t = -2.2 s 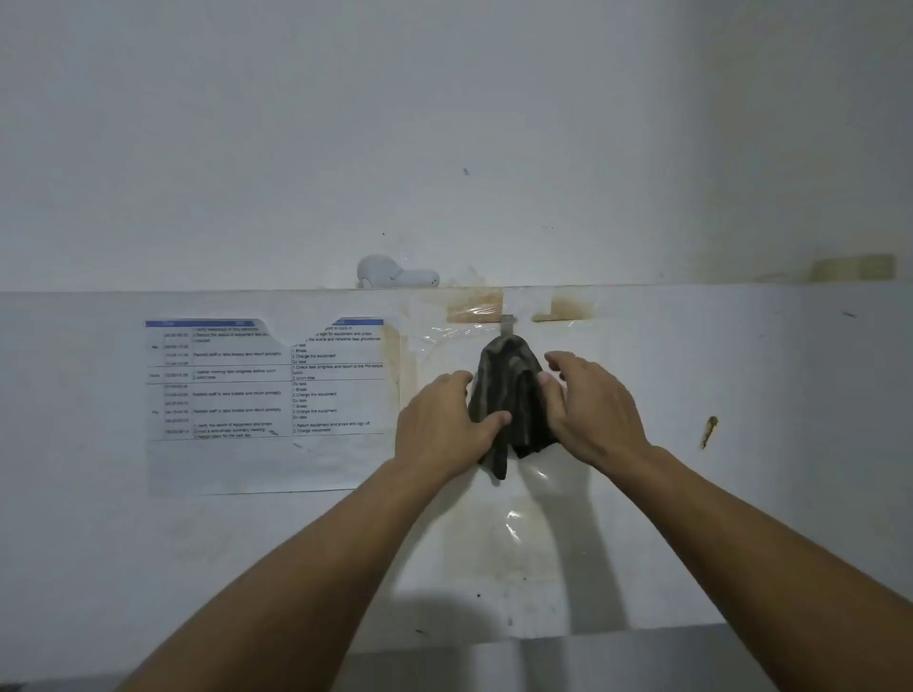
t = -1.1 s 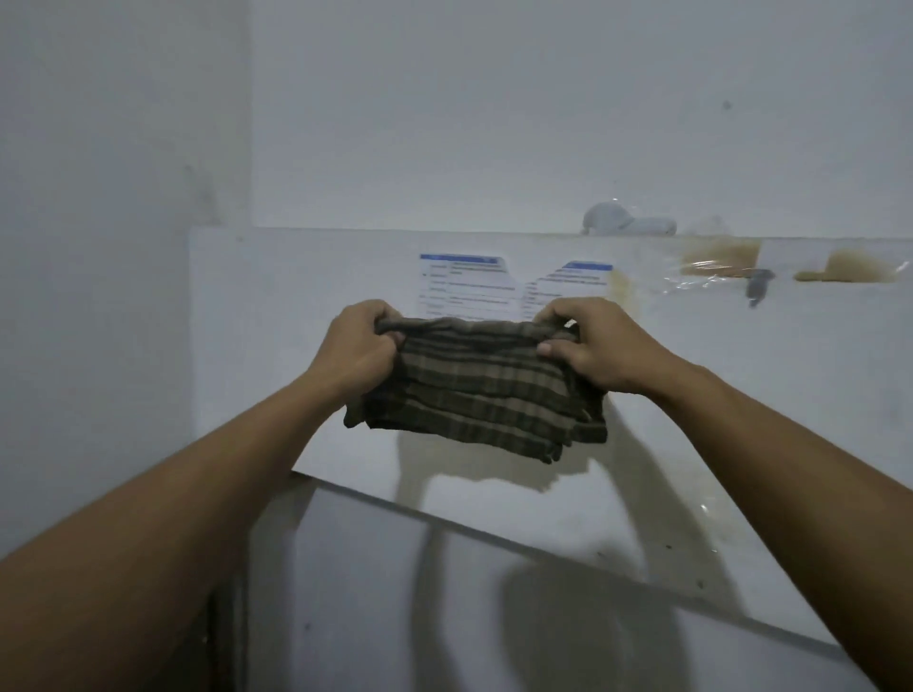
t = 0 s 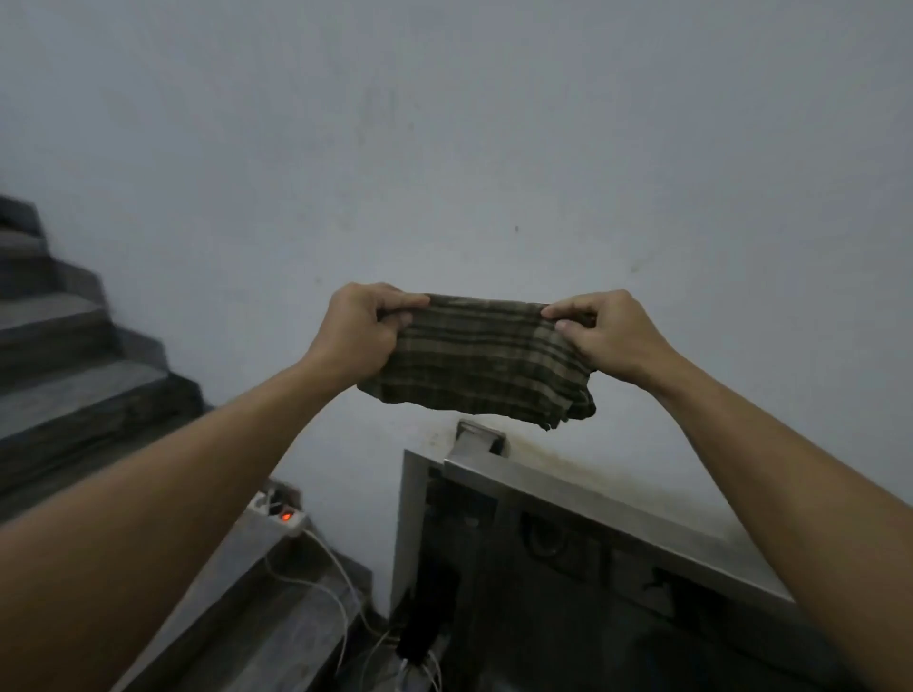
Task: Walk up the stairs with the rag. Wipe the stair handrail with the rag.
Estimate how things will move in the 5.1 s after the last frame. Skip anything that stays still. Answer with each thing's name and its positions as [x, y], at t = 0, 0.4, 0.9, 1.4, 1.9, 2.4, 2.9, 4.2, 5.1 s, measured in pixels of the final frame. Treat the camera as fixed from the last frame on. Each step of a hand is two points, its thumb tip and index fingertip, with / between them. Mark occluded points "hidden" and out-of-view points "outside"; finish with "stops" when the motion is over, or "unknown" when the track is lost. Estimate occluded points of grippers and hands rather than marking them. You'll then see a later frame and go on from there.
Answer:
dark green plaid rag: [482, 358] [270, 356] outside outside outside outside outside hidden hidden
left hand: [408, 313]/[425, 299] [176, 371]/[170, 306] outside outside outside unknown
right hand: [558, 327]/[543, 317] [345, 323]/[326, 294] outside outside outside outside outside unknown

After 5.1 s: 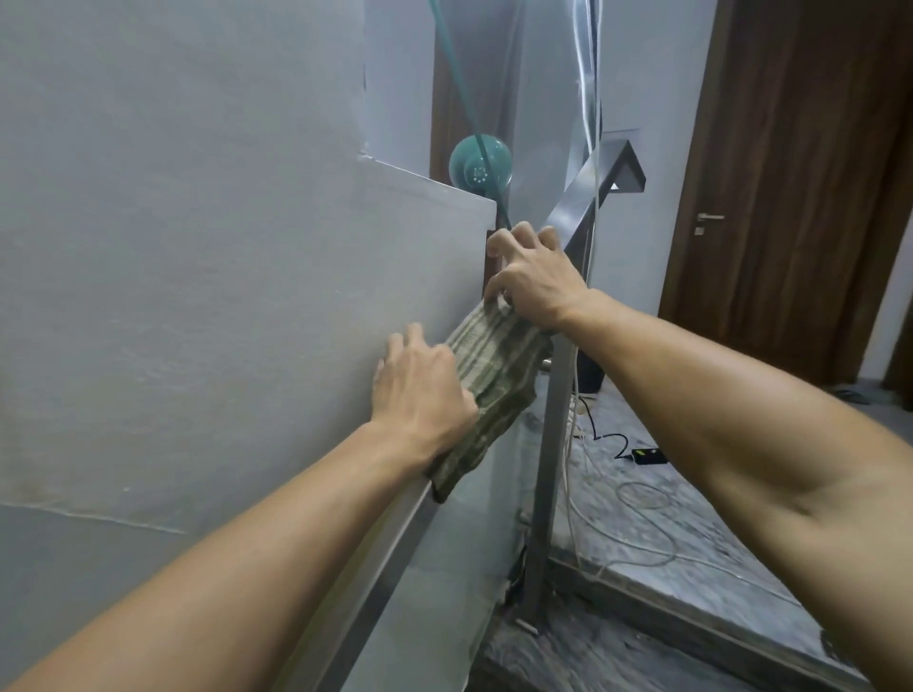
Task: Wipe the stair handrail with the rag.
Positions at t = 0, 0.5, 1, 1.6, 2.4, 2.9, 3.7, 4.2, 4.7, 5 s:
dark green plaid rag: [489, 374] [490, 356] [456, 417] [347, 609] outside hidden hidden hidden hidden hidden
left hand: [461, 382]/[442, 369] [500, 368]/[467, 327] [455, 456]/[419, 396] [328, 683]/[270, 590] unknown
right hand: [500, 292]/[488, 297] [512, 318]/[498, 284] [483, 386]/[462, 338] [381, 574]/[352, 485] unknown

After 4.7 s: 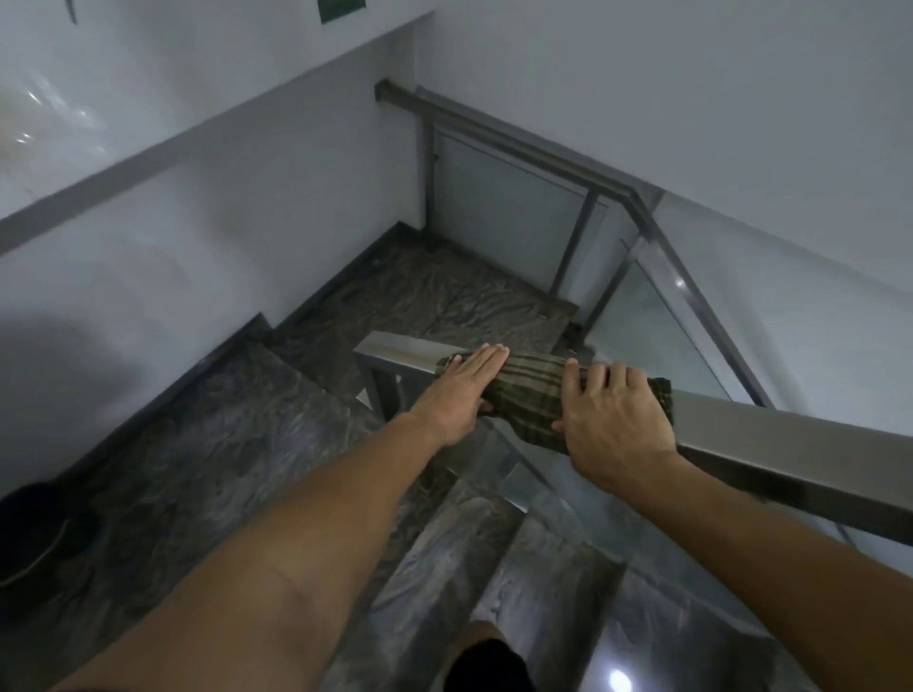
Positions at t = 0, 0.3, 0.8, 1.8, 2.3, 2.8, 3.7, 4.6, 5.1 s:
dark green plaid rag: [535, 398] [427, 370] [386, 359] [377, 348] [369, 347] [371, 356] [386, 377] [392, 366] [411, 359]
left hand: [477, 395]/[502, 341] [388, 373]/[408, 328] [366, 362]/[378, 325] [359, 353]/[384, 324] [358, 341]/[393, 343] [359, 356]/[396, 368] [394, 360]/[402, 374] [390, 349]/[408, 363] [421, 361]/[436, 379]
right hand: [553, 413]/[579, 356] [431, 377]/[453, 336] [379, 365]/[406, 328] [378, 364]/[402, 329] [358, 357]/[384, 336] [343, 364]/[367, 345] [361, 384]/[373, 396] [372, 365]/[381, 385] [401, 335]/[402, 361]

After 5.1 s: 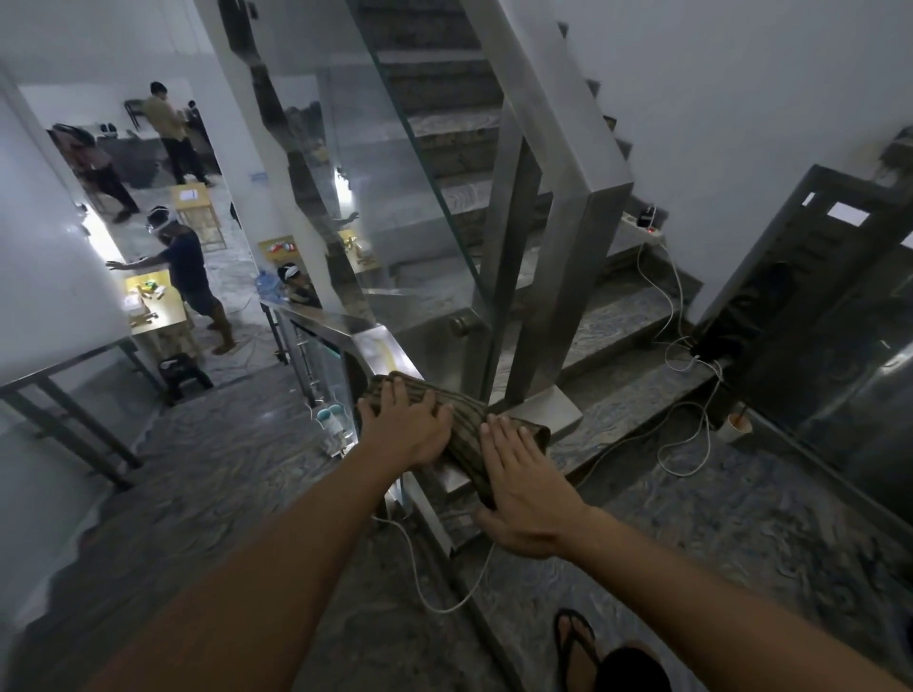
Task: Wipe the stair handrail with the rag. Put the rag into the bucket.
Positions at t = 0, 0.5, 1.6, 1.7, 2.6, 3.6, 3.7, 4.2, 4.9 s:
dark green plaid rag: [462, 429] [424, 417] [375, 351] [366, 357] [481, 471] [842, 537] [875, 531] outside outside
left hand: [447, 402]/[429, 387] [421, 388]/[410, 353] [356, 331]/[353, 322] [346, 344]/[344, 338] [471, 501]/[444, 453] [759, 479]/[782, 482] [794, 470]/[811, 485] outside outside
right hand: [465, 498]/[483, 424] [414, 479]/[432, 419] [371, 397]/[381, 349] [375, 408]/[373, 356] [546, 506]/[513, 466] outside outside outside outside

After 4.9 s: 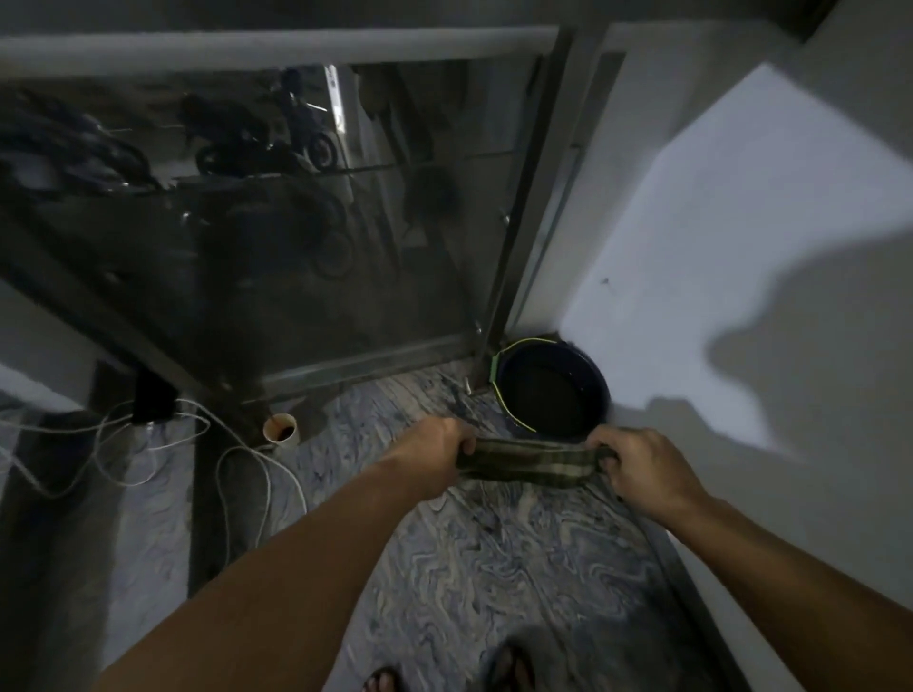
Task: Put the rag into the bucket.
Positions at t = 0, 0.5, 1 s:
dark green plaid rag: [531, 462] [551, 403] [554, 398]
left hand: [444, 456]/[470, 449] [504, 394]/[517, 388] [536, 407]/[536, 387]
right hand: [611, 462]/[592, 455] [596, 407]/[589, 404] [573, 401]/[571, 397]

